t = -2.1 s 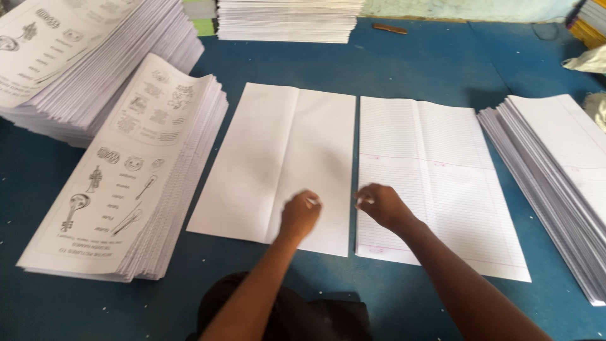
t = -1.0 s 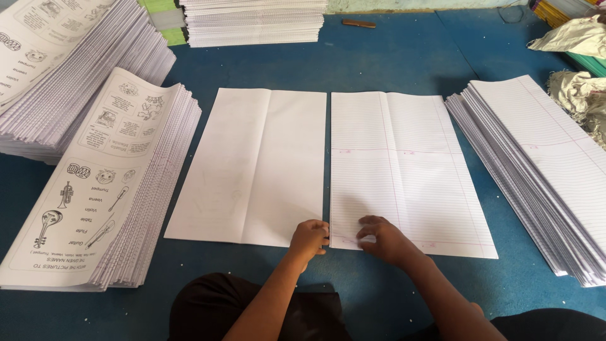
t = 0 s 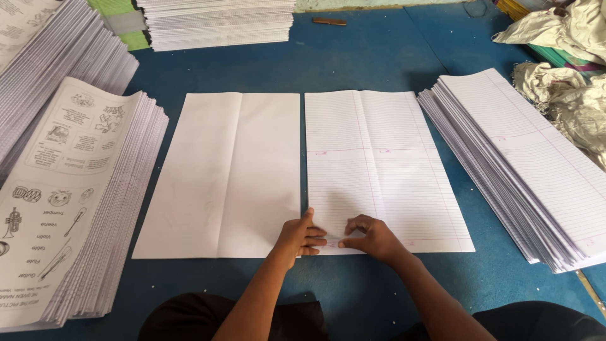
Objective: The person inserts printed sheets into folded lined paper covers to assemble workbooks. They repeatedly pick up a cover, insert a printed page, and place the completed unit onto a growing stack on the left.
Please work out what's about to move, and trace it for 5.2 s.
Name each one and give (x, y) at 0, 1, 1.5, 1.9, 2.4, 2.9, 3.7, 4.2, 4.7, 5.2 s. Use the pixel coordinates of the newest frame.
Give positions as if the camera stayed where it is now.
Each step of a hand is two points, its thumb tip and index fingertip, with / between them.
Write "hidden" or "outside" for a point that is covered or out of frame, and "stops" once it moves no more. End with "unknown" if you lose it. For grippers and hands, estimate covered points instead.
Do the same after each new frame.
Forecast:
folded bundle of lined pages: (523, 137) (523, 137) (523, 137) (564, 139) (549, 142) (545, 145) (553, 142) (524, 112) (448, 132) (439, 145)
large lined sheet with pink margins: (377, 164) (381, 168) (384, 166) (386, 165) (384, 163) (385, 162) (386, 161) (390, 157) (381, 155) (382, 157)
left hand: (310, 210)/(317, 227) (320, 231)/(320, 240) (322, 230)/(322, 242) (322, 231)/(322, 243) (321, 230)/(321, 242) (321, 228)/(321, 241) (323, 229)/(321, 241) stops
right hand: (340, 246)/(349, 238) (541, 206)/(554, 201) (548, 196)/(554, 196) (566, 202)/outside (574, 204)/outside (566, 210)/(597, 223) (599, 192)/(597, 193) (554, 159)/(546, 158) (479, 175)/(473, 168) (468, 187)/(467, 177)

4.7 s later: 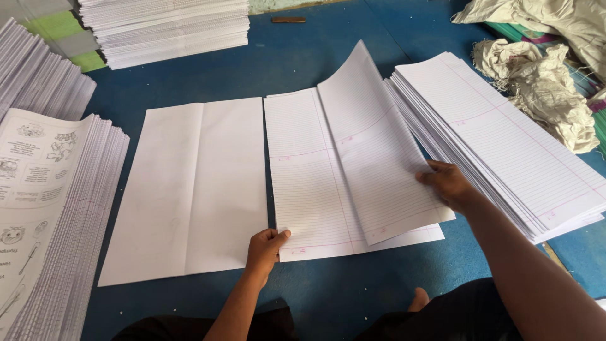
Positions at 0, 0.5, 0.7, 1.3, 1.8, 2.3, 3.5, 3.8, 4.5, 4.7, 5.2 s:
folded bundle of lined pages: (377, 144) (372, 155) (373, 155) (372, 156) (372, 156) (372, 157) (379, 158) (385, 157) hidden hidden hidden
large lined sheet with pink margins: (334, 164) (336, 166) (335, 165) (335, 165) (335, 165) (335, 166) (350, 161) (354, 162) (373, 162) (376, 161) (368, 157)
left hand: (289, 232)/(286, 244) (287, 234)/(284, 246) (288, 233)/(283, 245) (287, 234)/(285, 245) (287, 235)/(284, 246) (287, 235)/(283, 247) (376, 194)/(375, 202) (398, 199)/(397, 207) (356, 207)/(350, 200) (343, 204)/(339, 202) (334, 198)/(341, 201)
right hand: (418, 175)/(416, 168) (411, 186)/(413, 175) (411, 186)/(413, 177) (410, 187)/(414, 178) (410, 187)/(414, 178) (410, 187)/(415, 180) (405, 197)/(408, 195) (405, 198)/(409, 197) (407, 194)/(411, 195) (412, 191)/(414, 193) (400, 187)/(401, 193)

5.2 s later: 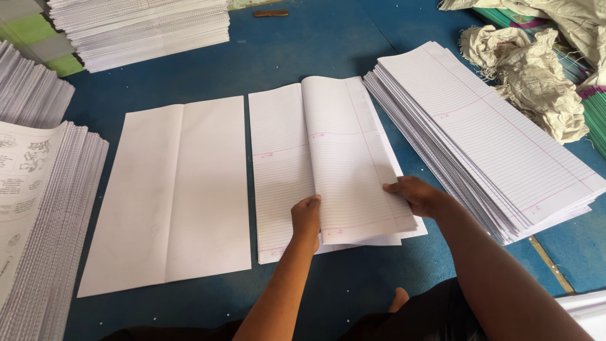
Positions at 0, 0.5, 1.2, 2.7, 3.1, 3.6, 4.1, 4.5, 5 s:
large lined sheet with pink margins: (352, 153) (349, 157) (350, 153) (248, 155) (234, 167) (238, 174) stops
left hand: (319, 196)/(327, 199) (324, 206)/(328, 208) (324, 199)/(328, 199) (221, 230)/(225, 223) (217, 241)/(221, 235) (224, 245)/(224, 244) (119, 249)/(120, 248) (110, 266)/(95, 267) (101, 264)/(86, 259)
right hand: (384, 183)/(387, 189) (374, 190)/(385, 199) (377, 180)/(391, 191) (278, 199)/(279, 189) (264, 206)/(269, 196) (266, 215)/(275, 208) stops

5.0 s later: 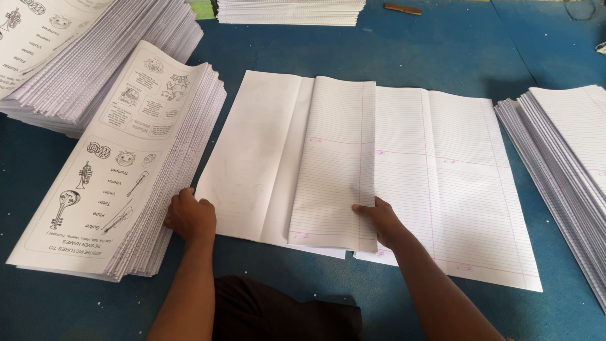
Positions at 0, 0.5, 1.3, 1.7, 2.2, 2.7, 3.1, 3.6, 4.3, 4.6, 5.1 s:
left hand: (202, 201)/(190, 192) (203, 195)/(202, 199) (210, 198)/(204, 208) (208, 196)/(205, 208) (207, 203)/(203, 208) (219, 200)/(201, 197) (214, 198)/(204, 192) (217, 201)/(199, 191) (212, 199)/(204, 202) (216, 202)/(208, 206) (222, 199)/(210, 208)

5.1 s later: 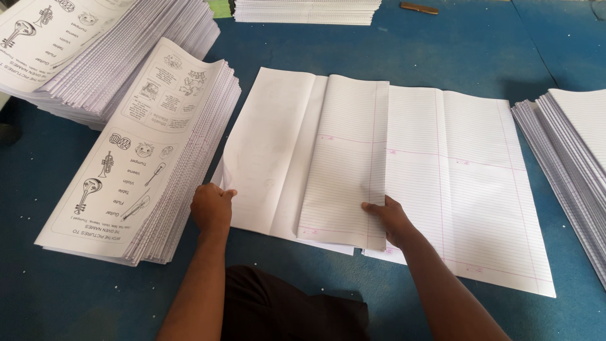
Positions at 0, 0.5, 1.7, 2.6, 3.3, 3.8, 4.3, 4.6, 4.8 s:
large lined sheet with pink margins: (349, 154) (349, 155) (349, 156) (332, 156) (352, 167) hidden hidden hidden hidden
white cover sheet printed with pictures: (294, 151) (293, 150) (295, 151) (288, 149) (319, 142) (323, 153) (326, 155) stops
left hand: (234, 191)/(222, 200) (229, 190)/(221, 183) (248, 174)/(243, 180) (268, 177)/(268, 182) (316, 193)/(313, 199) (336, 211)/(335, 218) (281, 189)/(279, 193) (292, 187)/(293, 190) (300, 192)/(303, 196)
right hand: (365, 204)/(370, 202) (364, 204)/(371, 202) (364, 204)/(370, 201) (342, 199)/(346, 196) (344, 199)/(346, 197) (346, 187)/(344, 195) (343, 204)/(347, 202) (347, 204)/(348, 201) (349, 201)/(348, 201)

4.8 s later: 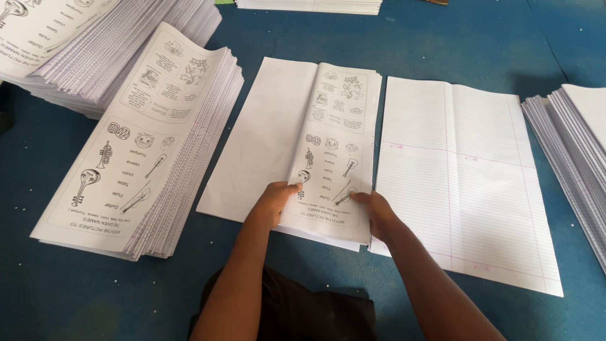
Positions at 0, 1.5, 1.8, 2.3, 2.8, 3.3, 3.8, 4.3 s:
white cover sheet printed with pictures: (333, 145) (355, 120) (369, 96) (411, 74) (405, 75) (403, 71) (393, 71) (285, 70)
left hand: (303, 182)/(306, 187) (318, 147)/(325, 147) (330, 93)/(337, 87) (357, 103)/(364, 99) (347, 152)/(352, 148) (341, 154)/(346, 148) (335, 156)/(337, 151) (237, 124)/(235, 122)
right hand: (352, 192)/(350, 193) (391, 174)/(382, 167) (404, 174)/(399, 159) (436, 115)/(440, 96) (410, 152)/(409, 138) (402, 156)/(399, 144) (392, 168)/(392, 157) (302, 149)/(303, 133)

